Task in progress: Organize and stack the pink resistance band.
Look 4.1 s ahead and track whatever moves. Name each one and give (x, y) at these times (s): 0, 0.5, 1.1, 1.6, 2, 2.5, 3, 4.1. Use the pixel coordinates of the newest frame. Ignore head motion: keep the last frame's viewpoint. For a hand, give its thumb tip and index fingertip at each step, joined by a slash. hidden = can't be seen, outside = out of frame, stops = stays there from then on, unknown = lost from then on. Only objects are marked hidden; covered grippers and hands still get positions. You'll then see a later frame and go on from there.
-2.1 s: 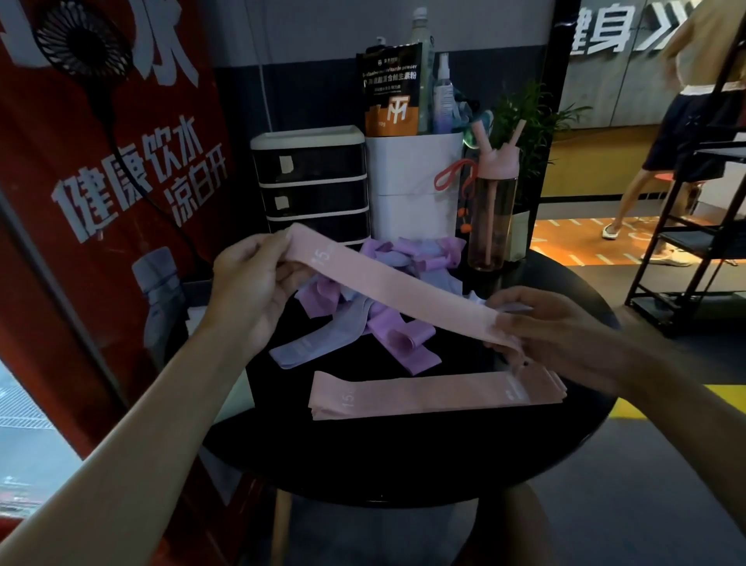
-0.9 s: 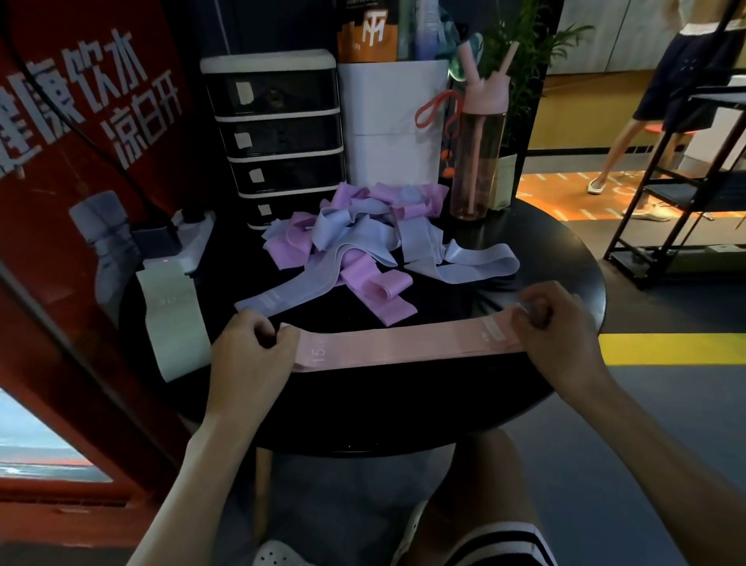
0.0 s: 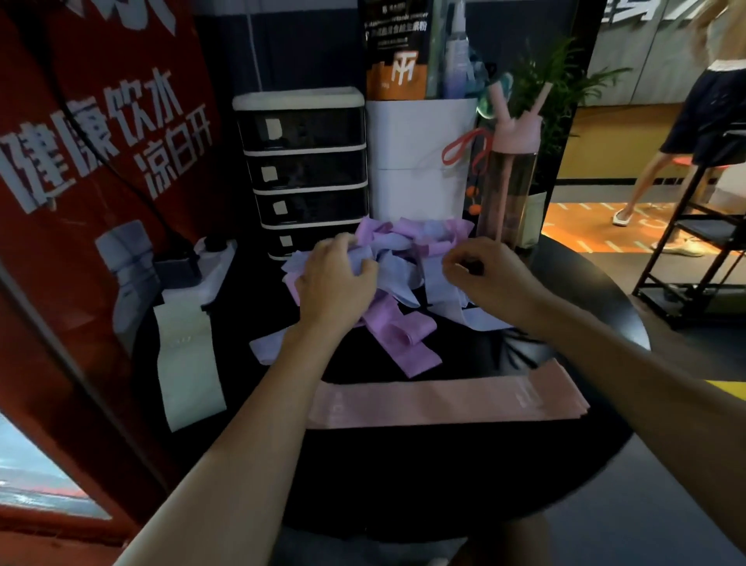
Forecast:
tangled pile of purple bands: (394, 259) (362, 240) (387, 243) (376, 256) (384, 263) (371, 276) (404, 236) (423, 263)
left hand: (366, 257)/(357, 241) (370, 295)/(350, 280) (353, 287)/(339, 266) (365, 290)/(359, 292) (355, 274)/(348, 266) (349, 281)/(321, 273) (331, 275)/(328, 265) (357, 266)/(374, 274)
right hand: (447, 267)/(442, 278) (328, 253)/(336, 227) (437, 229)/(435, 216) (389, 286)/(394, 262) (360, 234)/(356, 233) (351, 269)/(362, 238) (414, 211)/(418, 195) (446, 301)/(438, 297)

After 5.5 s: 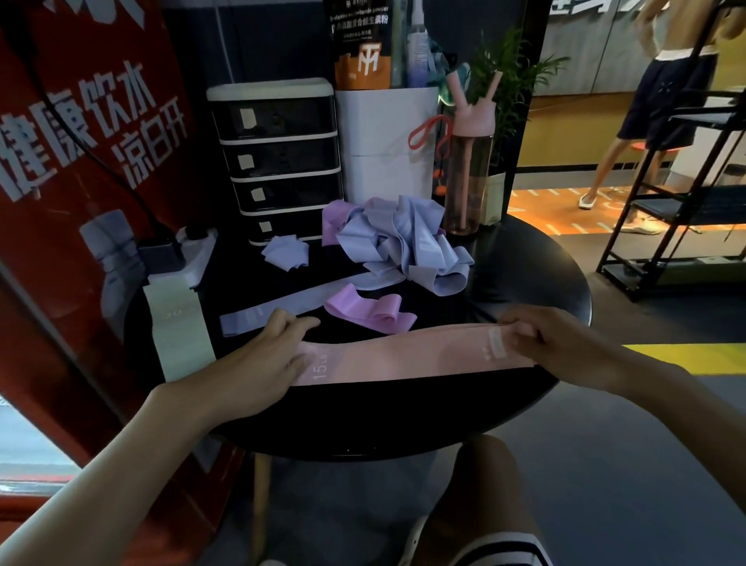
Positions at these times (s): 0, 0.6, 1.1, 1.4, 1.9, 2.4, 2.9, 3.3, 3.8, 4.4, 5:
stack of pink resistance bands: (410, 356) (409, 344) (405, 341) (406, 368) (394, 321) (302, 221) (410, 326) (389, 375) (366, 380) (352, 372) (350, 363)
left hand: (310, 354)/(323, 326) (305, 344)/(305, 344) (292, 337)/(292, 316) (300, 361)/(284, 335) (351, 228)/(318, 166) (312, 291)/(308, 281) (366, 399)/(364, 392) (330, 359)/(321, 326) (316, 328)/(318, 325) (320, 352)/(334, 334) (332, 372)/(342, 334)
right hand: (507, 335)/(496, 337) (511, 338)/(502, 325) (521, 317)/(509, 292) (511, 339)/(503, 343) (347, 247)/(337, 239) (294, 104)/(280, 113) (420, 289)/(413, 288) (374, 312)/(355, 314) (332, 333)/(328, 342) (362, 384)/(393, 377) (370, 366)/(370, 335)

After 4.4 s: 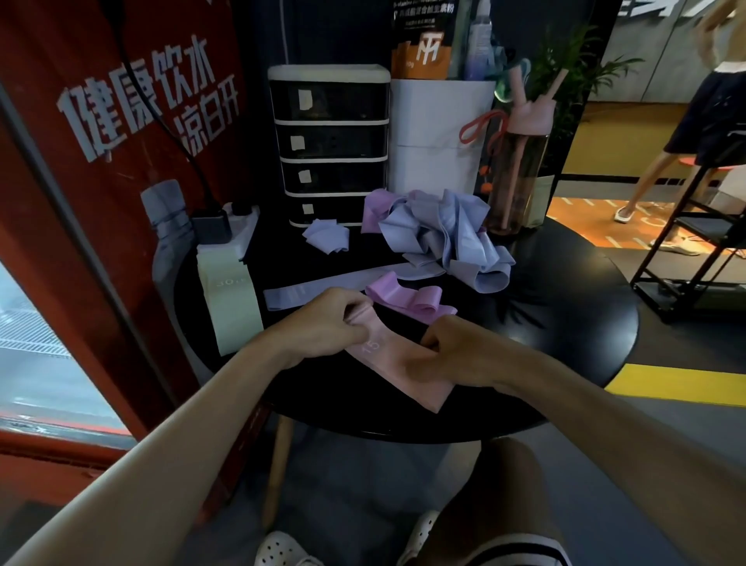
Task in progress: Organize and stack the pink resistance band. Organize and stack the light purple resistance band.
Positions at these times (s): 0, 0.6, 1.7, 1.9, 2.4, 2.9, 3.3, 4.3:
stack of pink resistance bands: (394, 357) (394, 347) (301, 288) (296, 283) (297, 279) (296, 269) (293, 288) (291, 275)
light purple resistance band: (344, 284) (344, 284) (344, 284) (333, 291) (335, 281) (372, 245) (376, 239) (397, 152)
left hand: (363, 334)/(376, 319) (375, 354)/(388, 318) (312, 258)/(313, 228) (301, 250)/(303, 223) (299, 241)/(303, 219) (298, 235)/(300, 218) (290, 262)/(289, 242) (343, 110)/(344, 100)
right hand: (404, 369)/(437, 366) (414, 352)/(413, 323) (337, 277)/(335, 279) (314, 294)/(315, 273) (330, 289)/(326, 271) (368, 241)/(381, 246) (375, 233)/(384, 236) (405, 154)/(398, 139)

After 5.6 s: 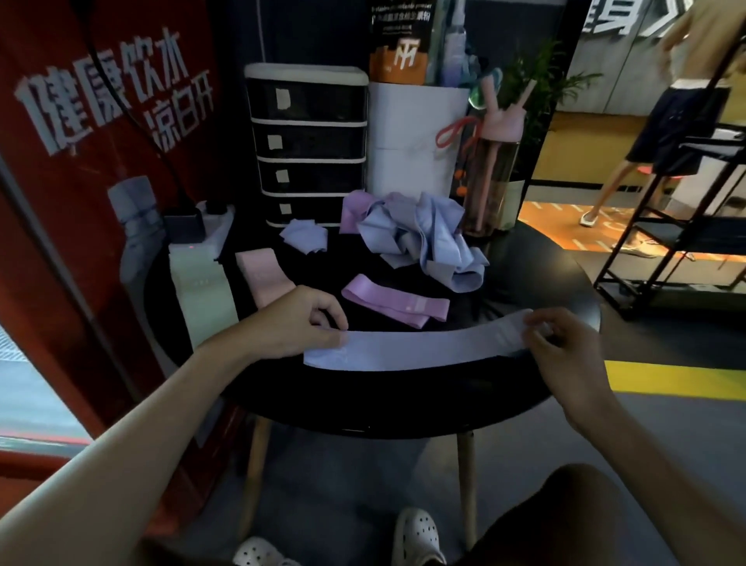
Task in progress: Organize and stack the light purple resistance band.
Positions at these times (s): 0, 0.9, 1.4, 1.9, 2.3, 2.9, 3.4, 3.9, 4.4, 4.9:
light purple resistance band: hidden hidden (453, 251) (486, 231) (463, 226) (422, 243) (417, 222) (417, 232) (435, 221) (432, 298)
left hand: (351, 339)/(346, 332) (436, 292)/(436, 299) (440, 267)/(437, 269) (468, 234)/(473, 237) (433, 200)/(462, 196) (404, 189)/(434, 158) (382, 150)/(367, 113) (393, 142)/(387, 129) (416, 229)/(418, 239) (382, 301)/(393, 279)
right hand: (529, 332)/(521, 323) (481, 329)/(480, 328) (480, 325)/(479, 319) (494, 315)/(490, 317) (482, 261)/(485, 243) (424, 253)/(425, 221) (416, 204)/(421, 210) (430, 167)/(423, 186) (481, 158)/(466, 171) (519, 253)/(514, 250)

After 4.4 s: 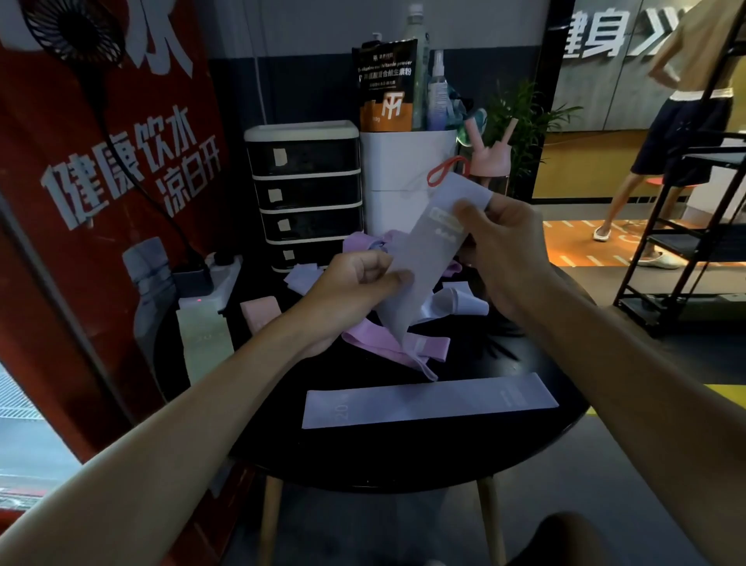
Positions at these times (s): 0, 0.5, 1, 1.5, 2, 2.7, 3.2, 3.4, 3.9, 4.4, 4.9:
light purple resistance band: (417, 268) (422, 343) (420, 387) (429, 400) stops
light purple resistance band: (455, 301) (455, 301) (455, 301) (455, 301) (455, 301) (455, 301) (471, 298) (472, 297) (458, 297) (429, 276) (387, 286)
left hand: (402, 276)/(407, 284) (374, 348)/(385, 324) (340, 378)/(330, 365) (354, 402)/(342, 398) (353, 427)/(357, 403) (373, 371)/(374, 373) (458, 300)/(452, 294) (459, 300)/(454, 286) (443, 272)/(453, 264) (409, 238)/(419, 222) (384, 262)/(396, 230)
right hand: (459, 204)/(447, 216) (510, 289)/(506, 287) (530, 369)/(529, 361) (534, 386)/(529, 380) (523, 407)/(512, 386) (508, 364)/(503, 351) (484, 354)/(482, 342) (483, 354)/(481, 342) (487, 341)/(484, 345) (444, 289)/(441, 280) (425, 285)/(431, 264)

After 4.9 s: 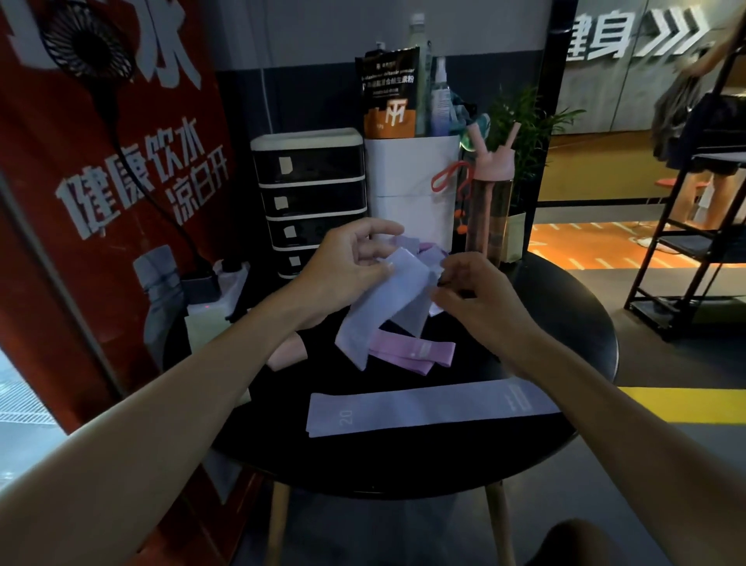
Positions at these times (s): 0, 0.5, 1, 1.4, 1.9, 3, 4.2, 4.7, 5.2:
light purple resistance band: (390, 292) (398, 306) (395, 319) (410, 348) (421, 392) (435, 402) (419, 405) stops
light purple resistance band: hidden hidden hidden (428, 284) (428, 284) (428, 284) (429, 281) (398, 271) (394, 289)
left hand: (388, 268)/(400, 235) (393, 276)/(409, 246) (404, 298)/(399, 287) (386, 388)/(401, 337) (363, 412)/(389, 372) (346, 431)/(364, 396) (416, 298)/(417, 303) (374, 263)/(377, 264) (384, 245)/(391, 242)
right hand: (428, 290)/(435, 269) (413, 323)/(403, 299) (434, 319)/(425, 288) (446, 358)/(436, 333) (495, 406)/(467, 377) (528, 415)/(507, 386) (449, 358)/(454, 350) (453, 346)/(452, 359) (402, 304)/(402, 288)

